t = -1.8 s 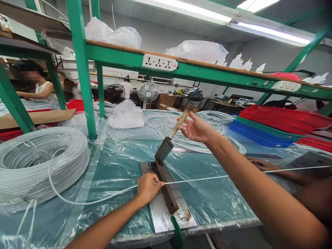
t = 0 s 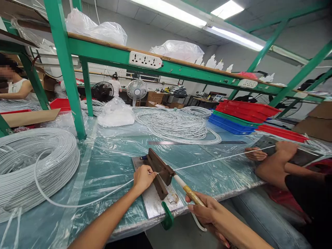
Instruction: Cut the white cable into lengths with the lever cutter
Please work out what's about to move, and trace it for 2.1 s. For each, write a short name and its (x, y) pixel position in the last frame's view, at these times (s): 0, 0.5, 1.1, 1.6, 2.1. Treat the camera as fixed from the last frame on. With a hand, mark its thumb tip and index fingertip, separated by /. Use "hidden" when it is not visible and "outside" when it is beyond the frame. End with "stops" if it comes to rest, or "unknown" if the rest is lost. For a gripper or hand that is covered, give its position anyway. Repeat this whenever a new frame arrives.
cutter lever with brass-coloured handle: (187, 189) (183, 194) (184, 152) (150, 118) (147, 120)
white cable strand: (150, 174) (150, 173) (146, 174) (147, 179) (124, 155)
left hand: (155, 173)/(153, 176) (154, 172)/(152, 177) (155, 171)/(152, 178) (154, 175)/(158, 183) (130, 150)/(136, 155)
right hand: (186, 204)/(184, 200) (184, 209)/(185, 209) (199, 137)/(180, 146) (153, 103)/(148, 112) (139, 134)/(135, 130)

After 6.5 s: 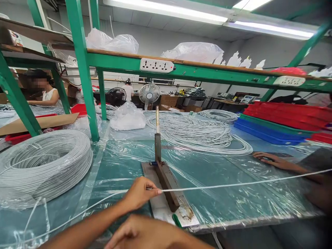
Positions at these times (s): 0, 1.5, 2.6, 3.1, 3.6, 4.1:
cutter lever with brass-coloured handle: (157, 126) (195, 159) (201, 194) (202, 202) (195, 221) (187, 137)
white cable strand: (153, 190) (159, 185) (161, 181) (160, 180) (158, 180) (153, 182)
left hand: (160, 189)/(158, 197) (163, 186)/(164, 190) (164, 182)/(160, 185) (164, 180)/(159, 184) (164, 180)/(158, 183) (162, 181)/(162, 189)
right hand: (111, 243)/outside (203, 153)/(197, 155) (206, 206)/(198, 198) (194, 211)/(200, 215) (194, 232)/(190, 228) (205, 119)/(184, 129)

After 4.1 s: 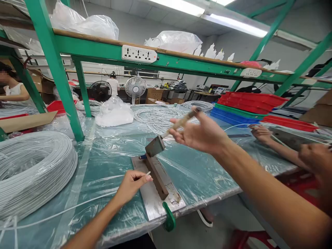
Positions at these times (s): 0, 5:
cutter lever with brass-coloured handle: (172, 129) (144, 119)
left hand: (151, 175)/(152, 182) (153, 189)/(150, 183)
right hand: (188, 109)/(169, 121) (91, 189)/(92, 204)

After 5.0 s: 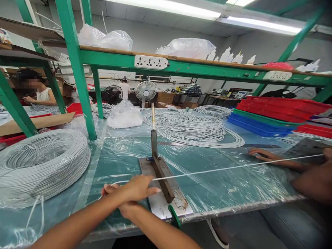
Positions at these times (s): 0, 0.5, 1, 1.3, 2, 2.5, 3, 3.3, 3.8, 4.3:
cutter lever with brass-coloured handle: (154, 122) (154, 122) (155, 121) (169, 122) (192, 186) (194, 190) (193, 201) (194, 189) (162, 122) (153, 121)
white cable strand: (148, 180) (151, 179) (153, 177) (153, 175) (157, 175) (157, 174) (157, 174) (155, 169) (156, 190) (141, 177)
left hand: (159, 188)/(156, 183) (155, 179)/(159, 180) (160, 176)/(156, 181) (160, 175)/(156, 179) (161, 175)/(157, 179) (162, 174)/(156, 177) (161, 174)/(156, 177) (165, 169)/(157, 173) (161, 184)/(162, 203) (144, 173)/(148, 188)
right hand: (102, 182)/(103, 195) (158, 116)/(152, 119) (156, 106)/(152, 114) (177, 107)/(169, 115) (202, 202)/(196, 199) (189, 198)/(198, 207) (185, 212)/(193, 221) (201, 202)/(192, 188) (171, 103)/(159, 111) (149, 115)/(147, 115)

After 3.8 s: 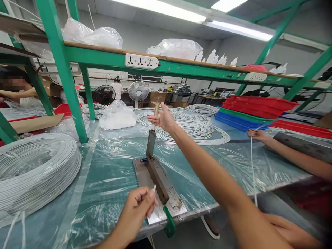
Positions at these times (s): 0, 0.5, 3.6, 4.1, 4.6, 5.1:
cutter lever with brass-coloured handle: (155, 122) (146, 122) stops
white cable strand: (150, 195) (134, 183) (117, 197) (132, 190) (141, 182) (146, 181)
left hand: (155, 189)/(157, 207) (137, 179)/(142, 194) unknown
right hand: (162, 103)/(151, 111) (141, 116)/(139, 115) (116, 188)/(106, 198) (90, 197)/(89, 215) (126, 162)/(129, 173) (143, 110)/(142, 115)

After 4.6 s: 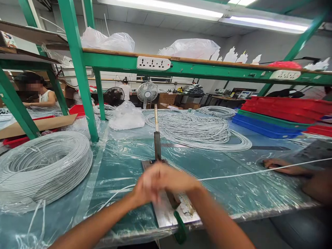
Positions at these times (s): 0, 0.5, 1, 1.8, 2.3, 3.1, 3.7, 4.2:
cutter lever with brass-coloured handle: (156, 124) (156, 124) (172, 124) (201, 196) (201, 200) (185, 137) (155, 123) (155, 123)
white cable strand: (150, 183) (156, 183) (159, 179) (160, 178) (161, 180) (163, 193) (160, 202) (128, 164)
left hand: (163, 182)/(161, 193) (158, 182)/(162, 185) (168, 176)/(158, 182) (165, 178)/(158, 182) (165, 178)/(158, 182) (170, 187)/(172, 205) (161, 195)/(162, 218) (127, 155)/(135, 177)
right hand: (137, 162)/(141, 173) (154, 111)/(152, 117) (183, 109)/(169, 116) (200, 212)/(192, 205) (201, 217)/(196, 210) (203, 119)/(182, 129) (156, 111)/(152, 118) (131, 227)/(129, 217)

